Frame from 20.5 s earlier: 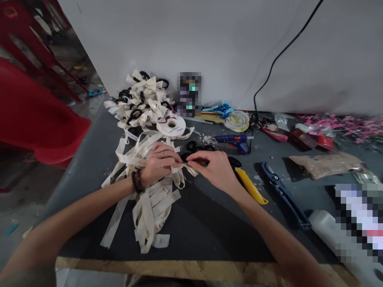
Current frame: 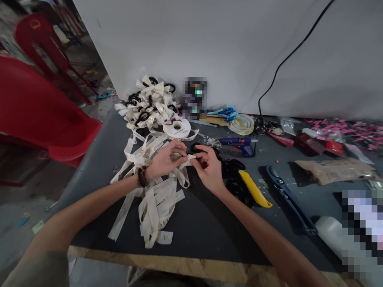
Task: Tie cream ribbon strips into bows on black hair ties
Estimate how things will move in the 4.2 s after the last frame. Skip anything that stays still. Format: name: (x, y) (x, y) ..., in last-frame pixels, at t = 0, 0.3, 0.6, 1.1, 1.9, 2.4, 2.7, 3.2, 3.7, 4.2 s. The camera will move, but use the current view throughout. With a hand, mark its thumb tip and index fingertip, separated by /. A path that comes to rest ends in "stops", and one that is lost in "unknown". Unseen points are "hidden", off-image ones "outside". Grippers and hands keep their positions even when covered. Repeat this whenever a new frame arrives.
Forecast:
left hand: (190, 158)/(184, 150) (188, 160)/(182, 162) (185, 156)/(184, 158) (186, 156)/(186, 158) (187, 163)/(181, 164) (193, 166)/(179, 162) (192, 163)/(177, 155) (192, 165)/(188, 149) (187, 157)/(181, 132) (188, 160)/(188, 141)
right hand: (189, 158)/(193, 147) (189, 158)/(191, 147) (188, 157)/(193, 149) (189, 157)/(194, 149) (187, 159)/(191, 149) (187, 159)/(190, 150) (187, 160)/(187, 154) (187, 158)/(187, 163) (190, 156)/(194, 148) (186, 159)/(187, 152)

